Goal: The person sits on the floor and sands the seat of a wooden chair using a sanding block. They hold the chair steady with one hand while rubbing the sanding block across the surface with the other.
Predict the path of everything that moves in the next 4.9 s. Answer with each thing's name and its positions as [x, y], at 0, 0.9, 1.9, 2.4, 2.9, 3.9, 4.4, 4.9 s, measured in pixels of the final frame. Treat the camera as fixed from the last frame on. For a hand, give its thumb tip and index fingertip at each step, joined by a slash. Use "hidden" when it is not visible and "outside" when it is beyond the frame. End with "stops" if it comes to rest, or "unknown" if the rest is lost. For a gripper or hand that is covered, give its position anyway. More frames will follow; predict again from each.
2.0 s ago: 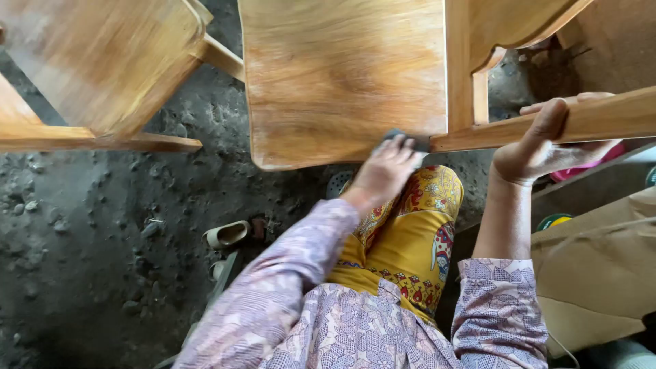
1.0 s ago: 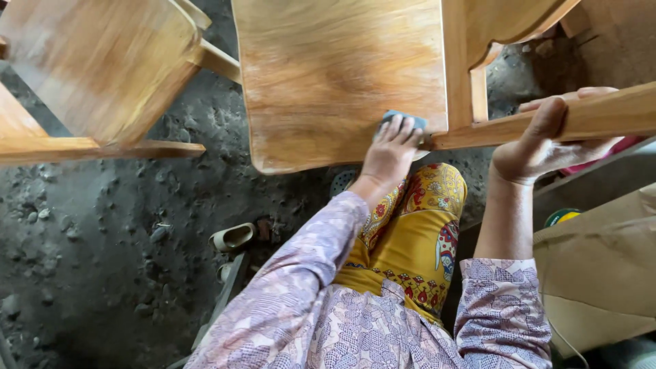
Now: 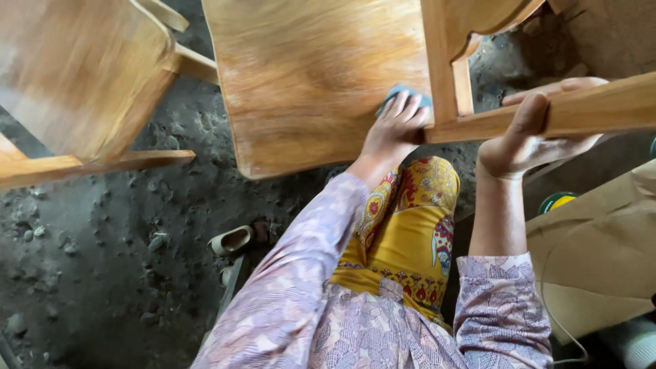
blue-grey sanding pad: [406, 101] [221, 181] [392, 115] [275, 116] [404, 68] [265, 78] [382, 33] [234, 71]
left hand: [418, 133]/[424, 111] [219, 189]/[217, 184] [254, 124]/[222, 109] [238, 114]/[234, 119] [225, 112]/[242, 128] stops
right hand: [542, 93]/[565, 99] [443, 157]/[479, 155] [388, 124]/[381, 103] [261, 130]/[264, 136] [395, 75]/[398, 61] [260, 95]/[251, 80] [375, 52]/[371, 33] [234, 96]/[218, 79]

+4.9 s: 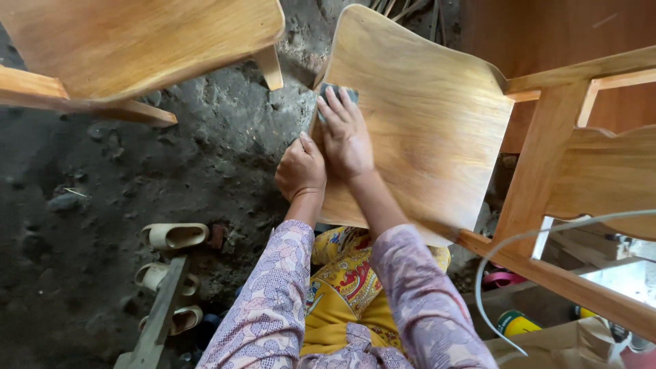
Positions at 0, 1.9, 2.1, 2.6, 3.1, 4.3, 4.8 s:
blue-grey sanding pad: [338, 99] [369, 120] [376, 147] [414, 187] [359, 219] [432, 242] [371, 225]
left hand: [303, 136]/[307, 151] [302, 135]/[307, 144] [302, 138]/[304, 147] [319, 163]/[301, 147] [324, 242]/[304, 218] [427, 251]/[438, 238] [374, 236]/[383, 225]
right hand: [321, 120]/[317, 99] [366, 151]/[362, 125] [377, 175]/[368, 156] [403, 213]/[400, 201] [368, 220]/[365, 211] [473, 313]/[461, 298] [513, 322]/[495, 299]

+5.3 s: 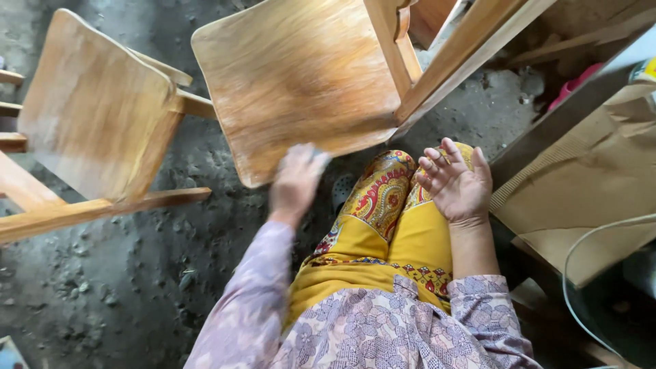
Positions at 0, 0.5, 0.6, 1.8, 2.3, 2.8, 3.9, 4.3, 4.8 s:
blue-grey sanding pad: [311, 157] [334, 132] [361, 125] [366, 107] [264, 156] [341, 135] [284, 163] [305, 135] [282, 145]
left hand: [323, 166]/[325, 155] [352, 145]/[351, 132] [385, 135]/[387, 122] [381, 128]/[382, 105] [288, 161]/[277, 144] [356, 154]/[360, 136] [303, 177]/[308, 161] [323, 142]/[316, 130] [305, 152]/[303, 137]
right hand: [482, 152]/[446, 141] [477, 145]/[437, 133] [478, 146]/[438, 133] [479, 137]/[441, 124] [469, 134]/[432, 123] [478, 135]/[442, 122] [477, 135]/[440, 122] stops

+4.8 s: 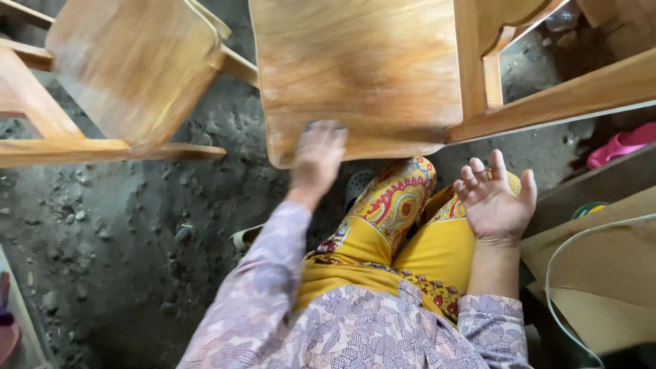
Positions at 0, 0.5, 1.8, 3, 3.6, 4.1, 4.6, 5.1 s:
blue-grey sanding pad: [322, 132] [382, 118] [330, 172] [331, 97] [290, 79] [436, 38] [337, 36] [314, 42]
left hand: [343, 145]/[345, 130] [406, 135]/[415, 114] [311, 172]/[315, 166] [267, 108]/[276, 119] [266, 106]/[273, 119] [268, 106]/[274, 120] [271, 104]/[273, 118] [272, 104]/[268, 112]
right hand: [532, 174]/[496, 153] [530, 174]/[493, 152] [338, 175]/[338, 163] [341, 108]/[324, 101] [291, 98]/[278, 81] [422, 50]/[425, 31] [338, 55]/[333, 41] [316, 58]/[309, 43]

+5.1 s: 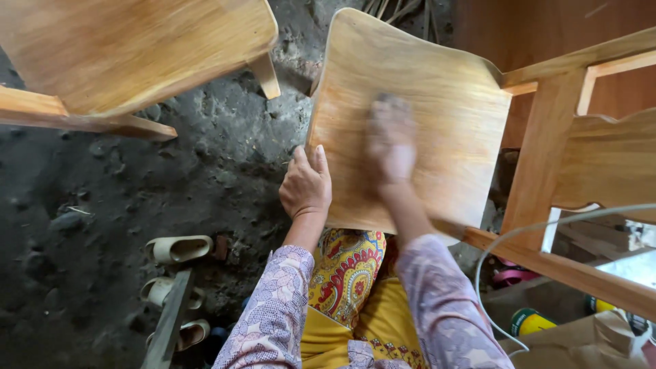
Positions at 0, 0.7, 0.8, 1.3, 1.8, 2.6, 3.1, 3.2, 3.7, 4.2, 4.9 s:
blue-grey sanding pad: [388, 106] [484, 118] [455, 96] [368, 28] [473, 114] [442, 167] [466, 145] [485, 158] [348, 131] [463, 148] [484, 130]
right hand: [383, 121]/[384, 104] [468, 122]/[475, 110] [441, 105]/[444, 91] [364, 48]/[360, 28] [458, 125]/[462, 110] [428, 177]/[424, 184] [456, 158]/[452, 143] [475, 167]/[478, 154] [356, 162]/[347, 136] [449, 154]/[447, 153] [471, 141]/[472, 125]

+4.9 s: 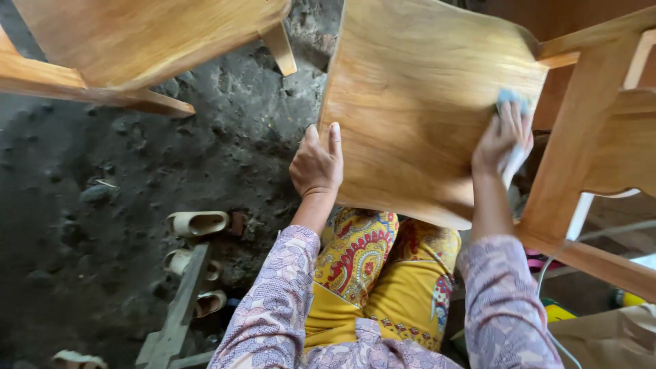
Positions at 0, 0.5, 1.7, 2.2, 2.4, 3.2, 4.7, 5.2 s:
blue-grey sanding pad: [511, 103] [385, 64] [359, 162] [474, 190] [467, 205] [363, 206] [358, 196] [352, 195]
left hand: [335, 126]/[318, 135] [335, 125]/[315, 130] [329, 130]/[312, 136] [330, 139]/[315, 129] [383, 191]/[372, 164] [362, 214]/[370, 197] [367, 212]/[373, 194] [364, 213]/[370, 192]
right hand: [496, 115]/[498, 97] [372, 84]/[371, 64] [355, 187]/[351, 165] [468, 201]/[468, 189] [478, 211]/[480, 203] [606, 332]/[627, 340] outside outside

